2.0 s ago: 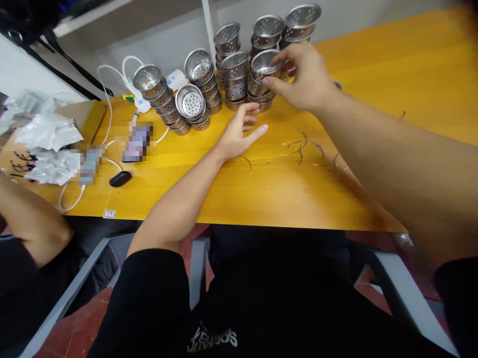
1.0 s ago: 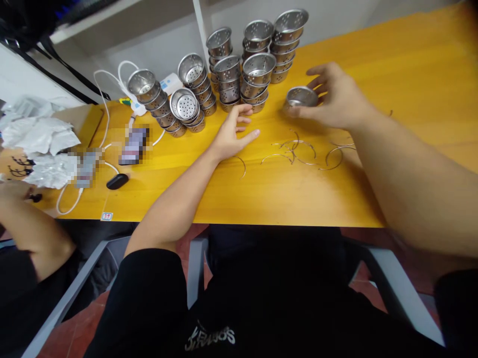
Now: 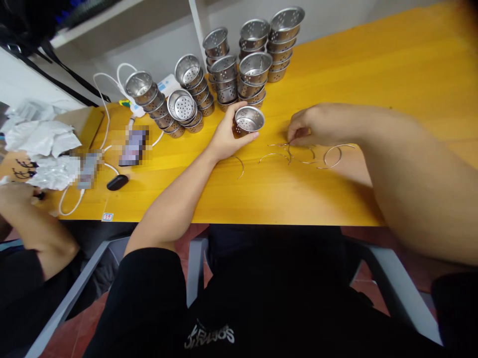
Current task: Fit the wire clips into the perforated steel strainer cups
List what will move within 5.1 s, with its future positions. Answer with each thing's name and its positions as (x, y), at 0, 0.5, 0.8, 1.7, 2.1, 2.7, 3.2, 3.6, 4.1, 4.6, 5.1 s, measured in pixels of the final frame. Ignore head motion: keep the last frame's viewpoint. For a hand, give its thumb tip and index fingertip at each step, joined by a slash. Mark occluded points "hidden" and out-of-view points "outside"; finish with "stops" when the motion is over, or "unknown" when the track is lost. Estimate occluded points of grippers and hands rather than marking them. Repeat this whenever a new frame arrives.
small perforated steel cup: (249, 121) (245, 118) (243, 118) (242, 113) (242, 119) (254, 127) (254, 128) (251, 126) (249, 126) (249, 127) (245, 122)
curved wire clip: (293, 142) (283, 138) (282, 130) (287, 102) (279, 102) (263, 114) (261, 117) (257, 122) (252, 128) (250, 129) (245, 124)
left hand: (254, 134)/(246, 104) (250, 132)/(242, 103) (247, 133)/(243, 104) (249, 128)/(242, 98) (253, 136)/(244, 106) (265, 147)/(254, 111) (267, 148)/(255, 113) (263, 141)/(254, 114) (260, 143)/(252, 114) (260, 144)/(254, 115) (258, 137)/(247, 107)
right hand: (294, 142)/(290, 144) (291, 145)/(293, 145) (290, 132)/(287, 131) (285, 107)/(276, 106) (267, 108)/(278, 107) (253, 118)/(263, 118) (249, 118)/(262, 119) (252, 124)/(258, 125) (254, 133)/(260, 128) (250, 136)/(259, 132) (254, 133)/(254, 123)

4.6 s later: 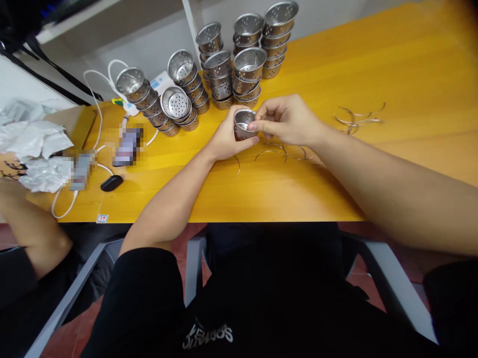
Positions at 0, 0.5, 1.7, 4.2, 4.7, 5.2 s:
small perforated steel cup: (245, 124) (240, 120) (227, 117) (212, 114) stops
stack of steel strainer cups: (277, 40) (277, 40) (277, 40) hidden hidden (370, 50)
left hand: (256, 142)/(249, 113) (254, 135)/(242, 104) (232, 126)/(217, 103) (245, 126)/(247, 119) (246, 124)/(246, 120) (258, 133)/(248, 94)
right hand: (245, 133)/(255, 129) (249, 130)/(250, 120) (247, 136)/(244, 127) unknown

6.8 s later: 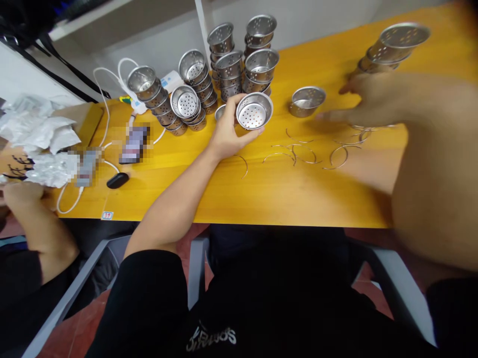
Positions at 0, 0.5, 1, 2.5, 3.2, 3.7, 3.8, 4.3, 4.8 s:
perforated steel strainer cup: (254, 112) (255, 114) (255, 116) (259, 124) (258, 121) (262, 127) (263, 127) (250, 119) (250, 113)
curved wire clip: hidden hidden (320, 130) (283, 116) (278, 123) (280, 115) (282, 115) (282, 107) (285, 112)
left hand: (254, 132)/(243, 95) (259, 129)/(251, 96) (259, 132)/(250, 101) (260, 146)/(261, 109) (259, 144)/(262, 109) (264, 150)/(265, 112) (265, 148)/(265, 108) (263, 136)/(254, 100) (258, 126)/(250, 90)

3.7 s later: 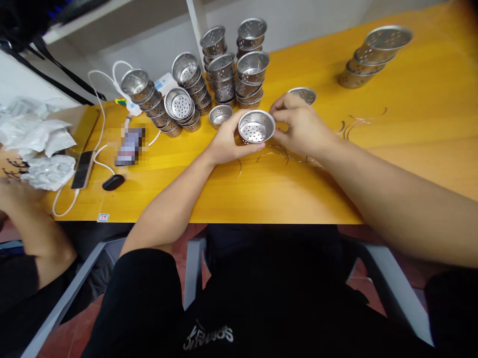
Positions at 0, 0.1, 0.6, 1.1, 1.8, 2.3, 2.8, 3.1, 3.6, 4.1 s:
perforated steel strainer cup: (255, 128) (256, 128) (244, 120) (244, 114) (249, 120) (254, 127) stops
curved wire clip: (272, 116) (274, 116) (273, 108) (276, 113) (267, 107) (264, 114) (264, 117) (254, 128) stops
left hand: (258, 150)/(259, 113) (258, 149)/(258, 110) (256, 136)/(248, 102) (252, 127)/(243, 92) (258, 137)/(248, 105) (262, 148)/(256, 107) (267, 146)/(258, 114) (261, 139)/(258, 117) (263, 143)/(258, 116) (263, 143)/(258, 115)
right hand: (256, 130)/(262, 133) (258, 127)/(266, 131) (260, 122)/(270, 123) (263, 122)/(267, 111) (260, 113)/(263, 112) (252, 118)/(263, 118) (251, 117)/(260, 116) (258, 132)/(263, 123) (257, 135)/(269, 121) (252, 136)/(264, 122)

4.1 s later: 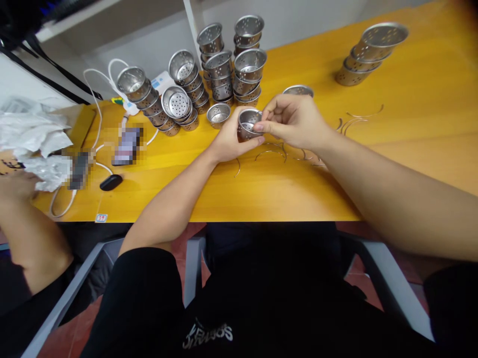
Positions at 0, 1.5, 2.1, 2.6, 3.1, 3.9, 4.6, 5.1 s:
perforated steel strainer cup: (250, 124) (247, 113) (217, 102) (218, 107) stops
perforated steel strainer cup: (299, 91) (299, 91) (296, 99) (296, 99) (289, 103) (264, 108) (261, 108) (245, 116)
left hand: (260, 141)/(256, 113) (260, 128)/(247, 96) (232, 106)/(207, 83) (233, 112)/(212, 93) (262, 137)/(273, 103) (278, 168)/(312, 142) (264, 137)/(250, 90) (249, 120)/(222, 83)
right hand: (250, 134)/(261, 120) (241, 139)/(239, 121) (281, 99)/(278, 90) (283, 103)/(282, 93) (278, 116)/(296, 84) (266, 119)/(267, 114) (259, 118)/(253, 104) (279, 155)/(279, 136)

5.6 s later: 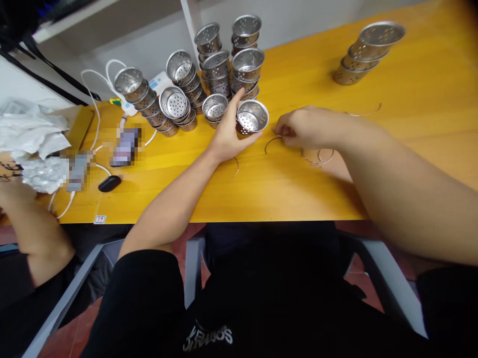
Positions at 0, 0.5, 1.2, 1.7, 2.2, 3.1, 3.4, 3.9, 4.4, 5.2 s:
curved wire clip: hidden (280, 130) (278, 125) (282, 100) (273, 101) (273, 101) (273, 101) (271, 102) (271, 102) (267, 107)
left hand: (255, 129)/(236, 86) (255, 129)/(243, 88) (255, 135)/(247, 95) (252, 133)/(239, 90) (256, 138)/(246, 101) (255, 125)/(242, 88) (252, 128)/(246, 88) (255, 124)/(243, 90) (257, 132)/(250, 99) (257, 137)/(250, 102)
right hand: (287, 138)/(279, 140) (288, 139)/(287, 140) (284, 134)/(283, 130) (280, 104)/(275, 99) (262, 104)/(269, 107) (260, 105)/(272, 108) (260, 104)/(276, 106) (261, 104)/(274, 109) (263, 103)/(269, 109) (256, 111)/(271, 112)

